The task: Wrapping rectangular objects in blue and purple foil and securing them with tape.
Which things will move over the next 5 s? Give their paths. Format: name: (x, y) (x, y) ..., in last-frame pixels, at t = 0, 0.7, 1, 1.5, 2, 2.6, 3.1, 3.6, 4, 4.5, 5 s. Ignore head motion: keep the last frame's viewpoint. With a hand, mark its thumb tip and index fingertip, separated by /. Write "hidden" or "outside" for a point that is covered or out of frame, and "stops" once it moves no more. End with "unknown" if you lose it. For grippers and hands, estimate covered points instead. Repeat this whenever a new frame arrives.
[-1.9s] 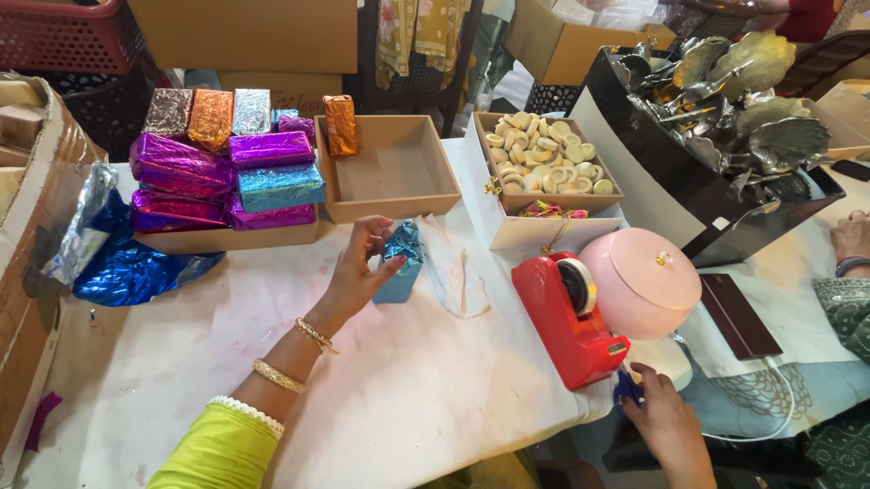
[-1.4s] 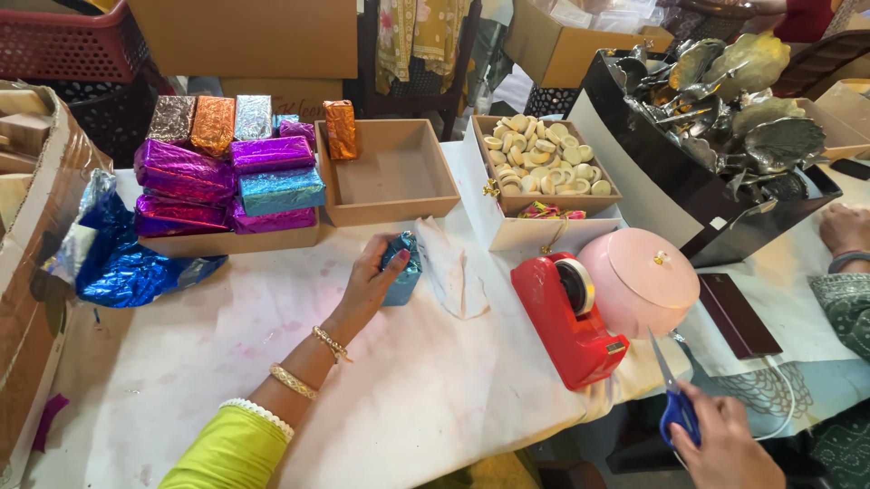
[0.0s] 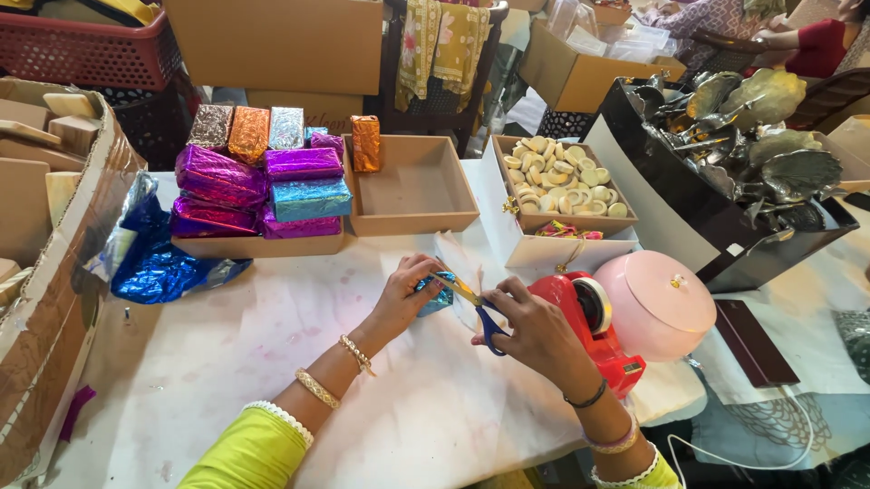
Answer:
blue-handled scissors: (477, 307) (477, 310) (474, 308) (518, 323) (525, 345) hidden hidden (538, 353) stops
left hand: (442, 284)/(445, 277) (436, 285)/(444, 270) (434, 286)/(447, 271) (433, 279)/(439, 267) (432, 279)/(438, 268) (434, 281)/(440, 265) (436, 277)/(438, 258) (436, 273)/(441, 258) (437, 274)/(434, 255) stops
right hand: (472, 341)/(484, 299) (472, 335)/(484, 300) (482, 331)/(483, 301) (505, 354)/(521, 313) (528, 365)/(531, 344) (436, 275)/(442, 247) (474, 263)/(469, 265) outside (248, 386)/(240, 365) (434, 275)/(434, 248) (447, 263)/(442, 249)

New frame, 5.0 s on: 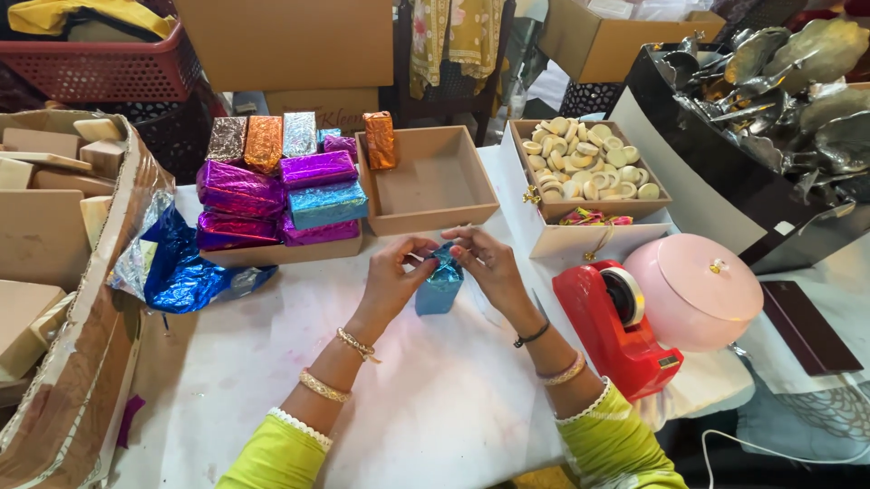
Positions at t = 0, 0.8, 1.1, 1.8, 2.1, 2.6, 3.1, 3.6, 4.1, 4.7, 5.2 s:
left hand: (436, 261)/(435, 245) (437, 266)/(432, 253) (435, 268)/(430, 258) (435, 283)/(437, 264) (433, 287)/(436, 268) (430, 282)/(438, 272) (436, 276)/(431, 263) (433, 273)/(429, 250) stops
right hand: (452, 251)/(447, 237) (449, 270)/(443, 250) (450, 272)/(448, 257) (453, 283)/(450, 269) (451, 283)/(448, 274) (445, 271)/(451, 259) (446, 275)/(450, 259) (559, 302)/(568, 290) (669, 340)/(658, 337) (650, 336)/(658, 332) (650, 335)/(654, 336)

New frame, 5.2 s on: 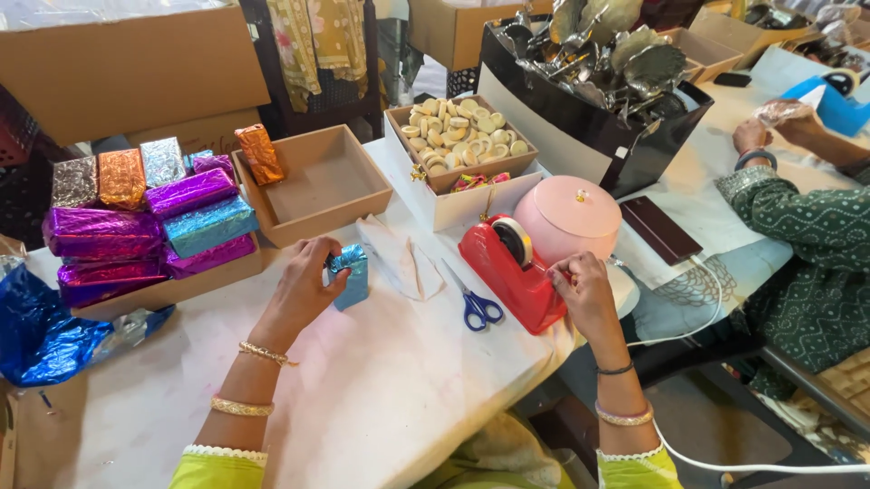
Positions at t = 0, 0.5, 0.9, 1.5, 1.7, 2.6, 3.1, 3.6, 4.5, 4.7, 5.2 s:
light blue foil-wrapped block: (349, 276) (350, 272) (352, 273) (355, 273) (355, 275) (352, 276) (353, 275) (356, 275) (364, 255) (365, 247) (238, 193)
left hand: (346, 271)/(335, 250) (345, 270)/(336, 251) (346, 271)/(337, 250) (351, 271)/(344, 252) (353, 271)/(344, 251) (354, 275)/(345, 254) (354, 274)/(344, 254) (354, 272)/(343, 255) (362, 279)/(343, 237) (361, 272)/(345, 236) (236, 219)/(219, 182)
right hand: (550, 273)/(554, 273) (563, 281)/(564, 278) (563, 292)/(575, 281) (567, 302)/(574, 302) (556, 325)/(563, 323) (364, 272)/(374, 256) (361, 270)/(370, 254) (365, 267)/(377, 242) (380, 259)/(378, 232) (384, 251)/(379, 221) (384, 255)/(377, 236)

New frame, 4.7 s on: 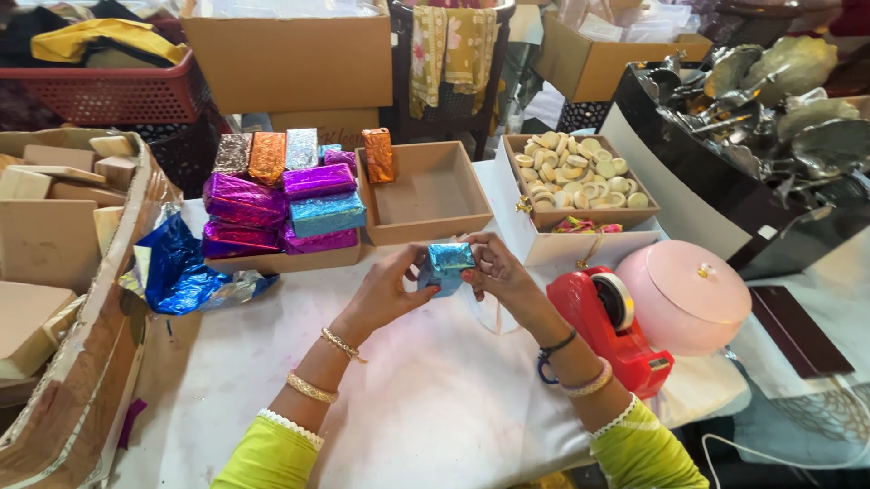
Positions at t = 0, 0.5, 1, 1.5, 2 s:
light blue foil-wrapped block: (446, 268) (346, 195) (326, 177) (331, 176) (323, 176)
left hand: (437, 291)/(430, 252) (338, 218)/(333, 182) (314, 196)/(329, 170) (331, 200)/(325, 175) (311, 217)/(307, 193)
right hand: (463, 275)/(465, 244) (460, 277)/(458, 256) (441, 309)/(440, 281) (437, 314)/(437, 291) (438, 319)/(438, 302)

